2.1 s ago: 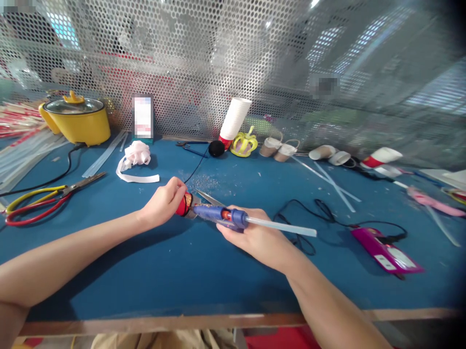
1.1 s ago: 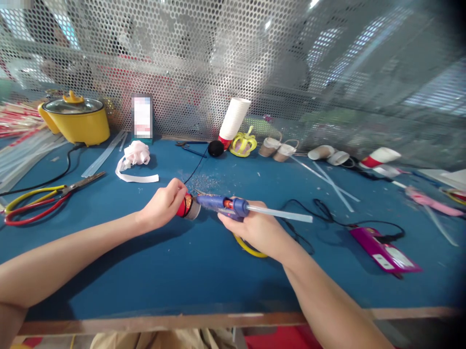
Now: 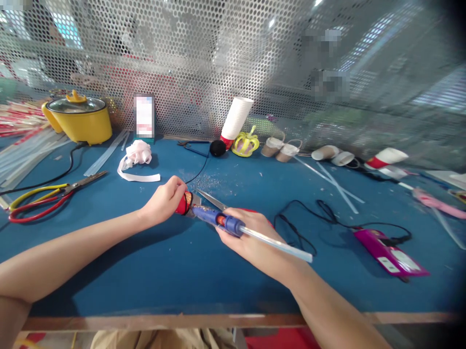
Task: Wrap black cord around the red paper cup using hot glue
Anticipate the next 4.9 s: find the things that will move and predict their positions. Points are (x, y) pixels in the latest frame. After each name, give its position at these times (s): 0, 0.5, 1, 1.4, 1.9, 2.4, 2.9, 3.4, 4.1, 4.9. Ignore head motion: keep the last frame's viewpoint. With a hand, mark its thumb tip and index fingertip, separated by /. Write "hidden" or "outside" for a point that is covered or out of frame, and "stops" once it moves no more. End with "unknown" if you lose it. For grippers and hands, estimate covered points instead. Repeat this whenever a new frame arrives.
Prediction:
red paper cup: (187, 204) (187, 204) (189, 206) (187, 204) (187, 204) (192, 208) (189, 205) (195, 210) (193, 210) (196, 214)
blue hot glue gun: (221, 222) (225, 215) (224, 206) (223, 220) (223, 218) (233, 201) (243, 173) (243, 180) stops
black cord: (194, 177) (194, 177) (194, 177) (194, 177) (194, 177) (194, 177) (194, 177) (192, 178) (208, 184) (203, 191)
left hand: (184, 185)/(184, 192) (185, 186)/(184, 193) (186, 189)/(186, 194) (185, 186)/(184, 192) (185, 186)/(183, 192) (187, 192)/(187, 196) (182, 193)/(184, 195) (188, 201)/(190, 201) (191, 194)/(191, 194) (189, 203)/(190, 201)
right hand: (222, 224)/(226, 232) (224, 218)/(232, 227) (222, 211)/(230, 219) (222, 223)/(226, 231) (223, 222)/(229, 230) (225, 211)/(230, 217) (240, 175)/(242, 184) (194, 175)/(190, 187) (207, 170)/(208, 179) (197, 180)/(201, 190)

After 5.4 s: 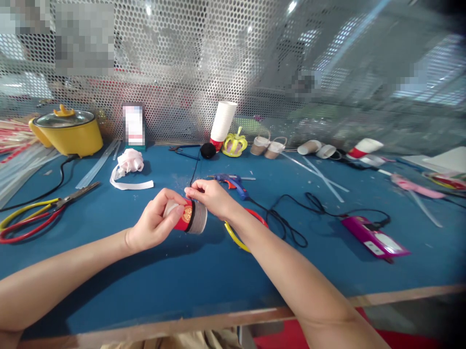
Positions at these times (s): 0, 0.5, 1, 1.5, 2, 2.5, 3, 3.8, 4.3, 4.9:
red paper cup: (189, 215) (188, 215) (186, 215) (187, 215) (186, 206) (187, 214) (185, 220) (184, 217) (181, 204) (179, 204)
blue hot glue gun: (233, 181) (233, 181) (233, 181) (233, 181) (233, 181) (233, 181) (233, 181) (243, 171) (223, 198) (218, 210)
black cord: (191, 196) (190, 195) (189, 194) (190, 193) (193, 189) (186, 187) stops
left hand: (181, 207)/(182, 205) (182, 204)/(181, 203) (182, 203)/(182, 201) (181, 204)/(182, 203) (182, 203)/(185, 193) (185, 202)/(193, 196) (182, 203)/(182, 209) (179, 205)/(177, 204) (175, 198)/(174, 197) (173, 195)/(173, 196)
right hand: (184, 190)/(192, 198) (182, 192)/(192, 200) (182, 192)/(191, 201) (182, 192)/(192, 201) (196, 186)/(187, 194) (190, 223)/(189, 196) (216, 187)/(215, 185) (235, 183)/(233, 185) (214, 210)/(219, 219) (209, 219)/(213, 226)

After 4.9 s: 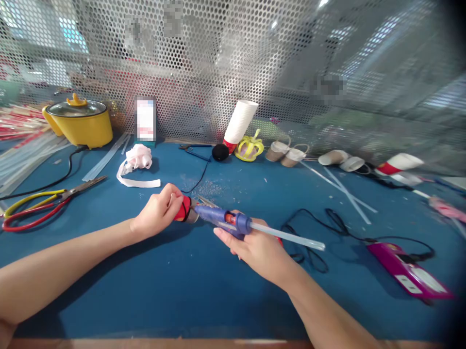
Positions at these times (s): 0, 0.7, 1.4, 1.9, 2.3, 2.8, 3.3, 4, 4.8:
blue hot glue gun: (229, 220) (224, 231) (222, 232) (226, 225) (228, 218) (228, 218) (224, 229) (222, 230) (226, 216)
right hand: (218, 230)/(221, 237) (216, 235)/(220, 238) (217, 235)/(221, 239) (218, 229)/(223, 236) (219, 224)/(225, 229) (220, 224)/(224, 229) (217, 232)/(221, 237) (217, 235)/(221, 240) (218, 223)/(225, 226)

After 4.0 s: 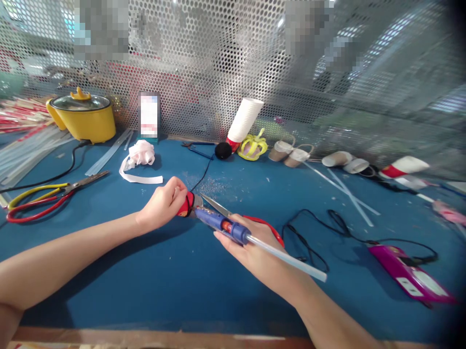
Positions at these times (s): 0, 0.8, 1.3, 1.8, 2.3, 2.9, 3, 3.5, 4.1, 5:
red paper cup: (188, 205) (191, 208) (191, 208) (192, 206) (196, 212) (192, 218) (195, 221) stops
blue hot glue gun: (226, 227) (230, 214) (250, 182) (246, 183) (251, 186) stops
black cord: (196, 185) (196, 185) (196, 185) (196, 185) (196, 184) (208, 194) (209, 195) (210, 196) (209, 197) (204, 202)
left hand: (184, 191)/(183, 193) (186, 199)/(186, 200) (184, 200)/(185, 201) (183, 198)/(184, 198) (187, 206)/(188, 204) (191, 201)/(191, 198) (192, 204)/(192, 199) (191, 205)/(190, 200) (191, 210)/(192, 204) (188, 213)/(190, 208)
right hand: (220, 232)/(224, 237) (221, 220)/(228, 224) (239, 191)/(243, 193) (242, 181)/(250, 192) (190, 183)/(187, 191) (209, 175)/(209, 184) (208, 175)/(209, 184) (210, 175)/(212, 186) (206, 179)/(210, 192) (196, 194)/(203, 203)

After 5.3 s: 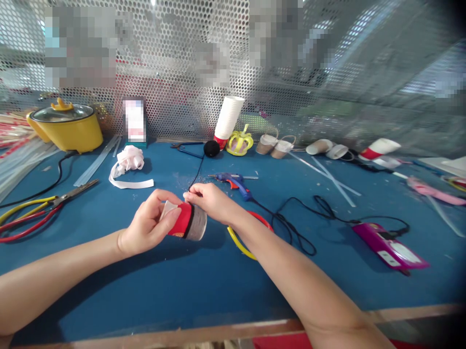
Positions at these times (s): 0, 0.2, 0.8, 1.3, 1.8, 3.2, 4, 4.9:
red paper cup: (186, 220) (185, 220) (185, 212) (185, 214) (187, 222) (183, 208) (179, 212) (180, 212)
blue hot glue gun: (234, 180) (234, 180) (234, 180) (234, 180) (234, 180) (228, 211) (220, 218) (217, 227)
black cord: (191, 202) (191, 202) (189, 193) (187, 187) stops
left hand: (177, 212)/(177, 207) (177, 208)/(177, 203) (177, 204)/(177, 199) (181, 200)/(186, 190) (184, 207)/(189, 209) (183, 195)/(186, 195) (180, 195)/(177, 200) (180, 194)/(177, 199)
right hand: (184, 195)/(193, 203) (183, 195)/(192, 204) (190, 177)/(192, 195) (190, 223)/(190, 201) (212, 181)/(210, 190) (221, 219)/(224, 223) (217, 223)/(220, 231) (217, 231)/(224, 239)

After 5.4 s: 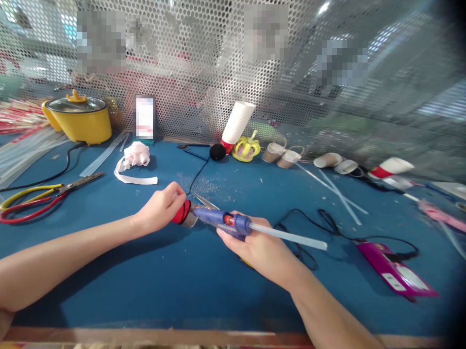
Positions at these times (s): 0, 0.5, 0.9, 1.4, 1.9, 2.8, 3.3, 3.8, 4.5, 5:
blue hot glue gun: (227, 221) (227, 220) (228, 215) (227, 216) (220, 231) (229, 221) (224, 227) (228, 208) (239, 182) (241, 186)
left hand: (184, 195)/(182, 200) (185, 196)/(183, 201) (185, 198)/(183, 203) (185, 198)/(183, 202) (184, 195)/(181, 200) (185, 197)/(184, 203) (184, 193)/(182, 200) (185, 198)/(182, 203) (181, 201)/(181, 201) (183, 206)/(184, 200)
right hand: (223, 228)/(222, 232) (223, 228)/(222, 233) (224, 223)/(225, 230) (223, 223)/(224, 228) (220, 234)/(227, 245) (225, 227)/(228, 234) (221, 231)/(225, 240) (221, 219)/(225, 227) (235, 180)/(243, 193) (188, 183)/(186, 189)

